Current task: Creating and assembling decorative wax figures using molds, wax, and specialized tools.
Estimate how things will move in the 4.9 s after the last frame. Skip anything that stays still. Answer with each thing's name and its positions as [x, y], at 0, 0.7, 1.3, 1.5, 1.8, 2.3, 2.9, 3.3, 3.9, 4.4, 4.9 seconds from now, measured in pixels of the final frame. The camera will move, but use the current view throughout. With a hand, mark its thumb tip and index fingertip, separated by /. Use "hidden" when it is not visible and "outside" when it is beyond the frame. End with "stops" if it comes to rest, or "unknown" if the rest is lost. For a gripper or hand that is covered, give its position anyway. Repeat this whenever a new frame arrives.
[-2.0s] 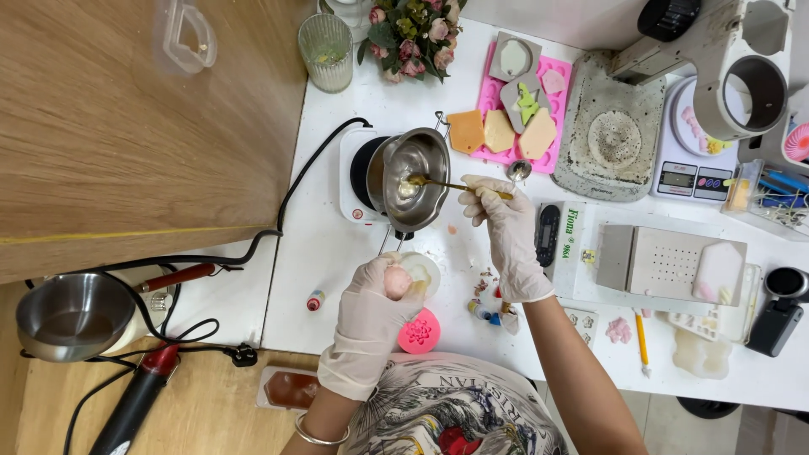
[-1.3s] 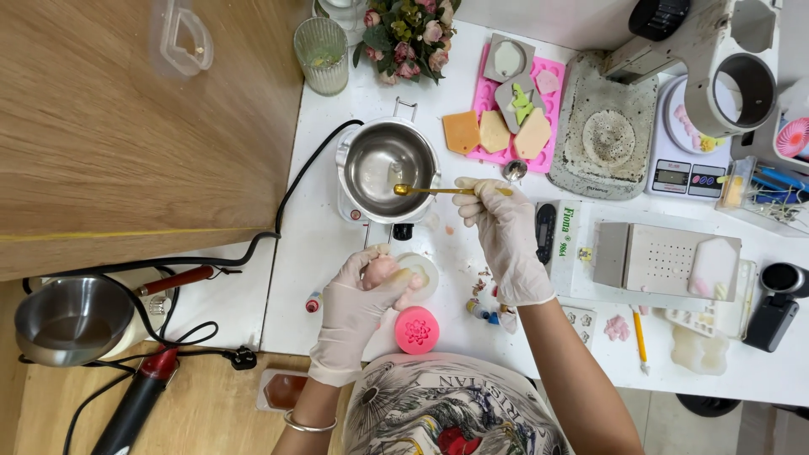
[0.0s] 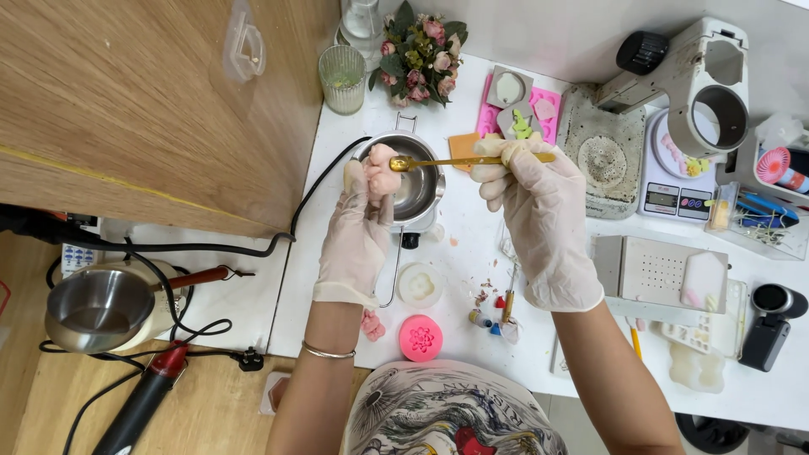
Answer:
long gold spoon: [465, 161] [479, 149] [451, 200] [468, 189] [497, 171] stops
pink wax bear figure with wick: [380, 171] [383, 171] [415, 173] [483, 165] [690, 182] outside [771, 215] [779, 216] [789, 219] [801, 221] [789, 220]
left hand: [351, 176]/[363, 167] [351, 175]/[366, 165] [389, 163]/[392, 149] [453, 149]/[460, 149] [673, 158]/[660, 137] [794, 222]/[798, 171] [741, 237]/[763, 190] [745, 238]/[772, 196] [756, 239]/[781, 204] [769, 243]/[786, 223] [758, 241]/[772, 220]
right hand: [518, 145]/[492, 147] [529, 139]/[505, 141] [447, 195]/[442, 188] [516, 225]/[510, 213] [681, 305]/[654, 290] [803, 354]/[773, 343] outside/[800, 336] outside/[799, 339] outside/[792, 339] stops

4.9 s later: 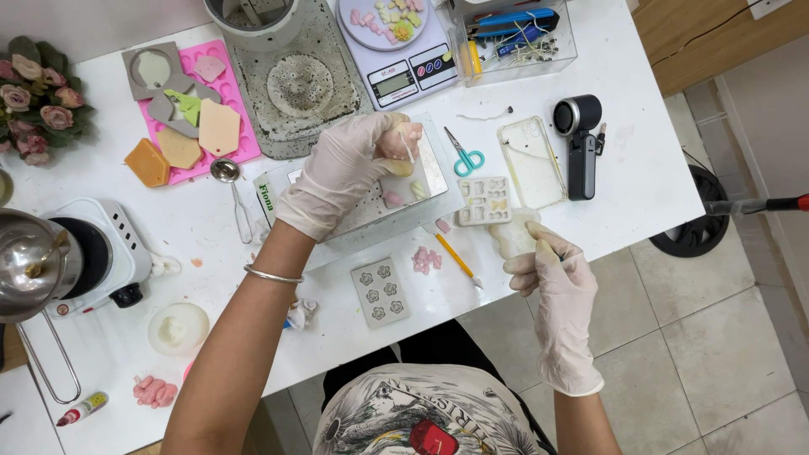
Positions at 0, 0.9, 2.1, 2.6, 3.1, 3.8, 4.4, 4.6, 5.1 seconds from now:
steel melting pot with wire handle: [25, 265] [25, 265] [25, 265] [25, 265] [25, 265] [25, 265] [56, 256] [81, 266] [194, 265]
long gold spoon: [47, 254] [47, 254] [47, 254] [47, 254] [47, 254] [47, 254] [24, 273] outside [120, 367]
pink wax bear figure with wick: [401, 140] [391, 153] [431, 141] [422, 150] [434, 135] [470, 130] stops
left hand: [408, 167]/[409, 137] [357, 210]/[301, 107] unknown
right hand: [542, 243]/[533, 231] [547, 246]/[539, 234] [441, 160]/[411, 114] [434, 183]/[406, 99] [430, 127]/[421, 108] [414, 217]/[414, 186] [93, 228]/[114, 225] [37, 271]/[47, 275] [281, 288]/[276, 290]

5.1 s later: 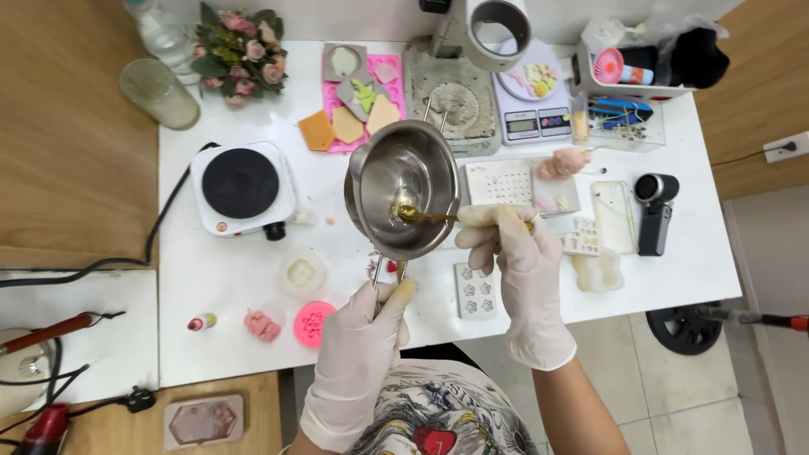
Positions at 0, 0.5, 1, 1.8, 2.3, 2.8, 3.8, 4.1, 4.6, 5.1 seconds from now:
steel melting pot with wire handle: [404, 191] [520, 167] [453, 149] [445, 152] [444, 158] [445, 158] [448, 165] [476, 164] [528, 170] [517, 127]
long gold spoon: [453, 219] [703, 189] [686, 154] [667, 137] [677, 133] [677, 137] [690, 134] [714, 134] [622, 157] [694, 125]
left hand: [409, 291]/[412, 304] [539, 258]/[538, 278] [488, 236]/[491, 252] [476, 242]/[480, 259] [477, 246]/[479, 263] [478, 246]/[481, 265] [482, 253]/[485, 271] [502, 256]/[506, 272] [546, 257]/[539, 275] [539, 218]/[541, 235]
right hand: [502, 212]/[476, 221] [762, 194]/[706, 200] [725, 164]/[684, 169] [691, 153]/[658, 155] [699, 149]/[665, 153] [700, 156]/[670, 157] [699, 158]/[677, 151] [773, 157]/[725, 150] [642, 154]/[607, 164] [754, 123]/[698, 131]

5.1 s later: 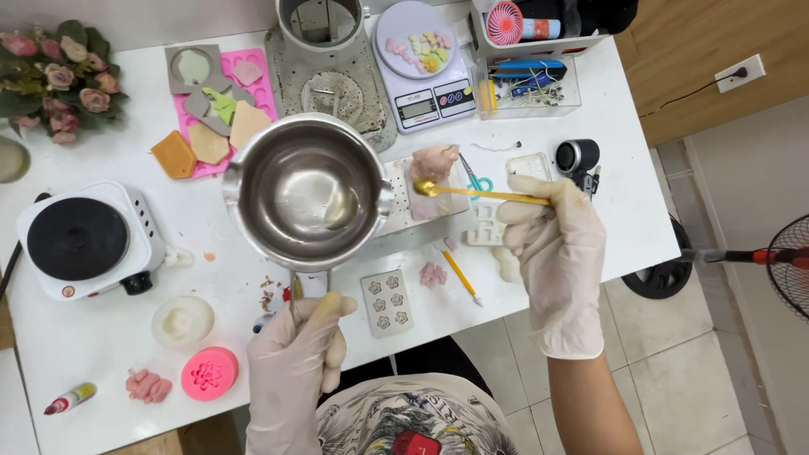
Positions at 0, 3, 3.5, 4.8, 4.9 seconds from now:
steel melting pot with wire handle: [308, 193] [190, 242] [210, 212] [276, 179] [292, 167]
long gold spoon: [490, 195] [489, 155] [454, 145] [434, 90] [414, 92]
left hand: [338, 303]/[351, 315] [263, 332]/[280, 331] [283, 292]/[299, 292] [340, 252]/[338, 251] [346, 249]/[341, 249]
right hand: [567, 184]/[516, 187] [538, 136]/[527, 150] [499, 118]/[489, 133] [470, 18]/[464, 39] unknown

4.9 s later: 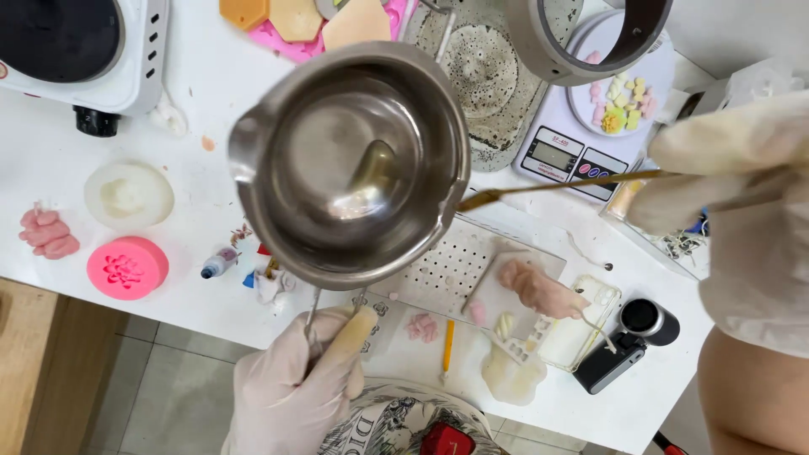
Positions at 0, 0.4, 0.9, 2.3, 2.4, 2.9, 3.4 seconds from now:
steel melting pot with wire handle: [350, 166] [375, 173] [195, 164] [164, 186] [163, 186] [174, 187] [221, 180]
long gold spoon: [585, 193] [507, 145] [578, 183] [582, 206] [593, 199] [629, 199] [661, 251]
left hand: [363, 330]/[355, 318] [339, 341]/[353, 322] [271, 327]/[280, 324] [241, 338]/[243, 332] [241, 338]/[244, 333] [247, 337]/[248, 333] [257, 329]/[272, 330]

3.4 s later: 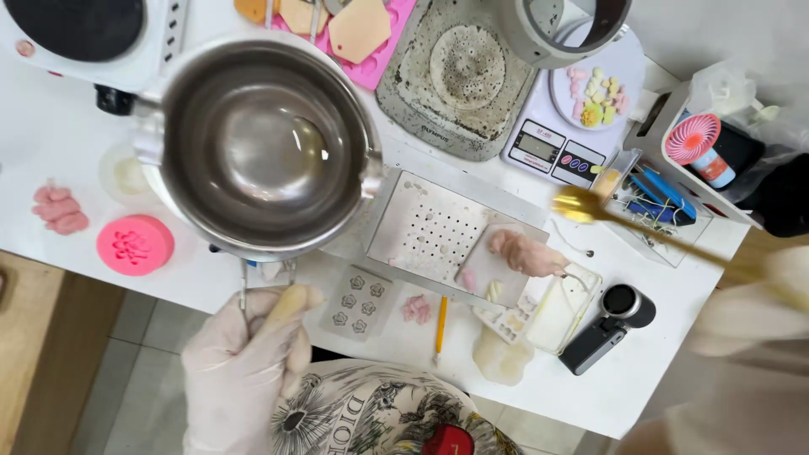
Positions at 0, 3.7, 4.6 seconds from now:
steel melting pot with wire handle: [262, 145] [63, 102] [333, 276]
long gold spoon: [670, 240] [83, 128] [324, 255]
left hand: [294, 299]/[305, 300] [8, 264]/[35, 272] [318, 417]/[312, 421]
right hand: [668, 420]/[622, 384] [601, 356]/[631, 336] outside/[473, 427]

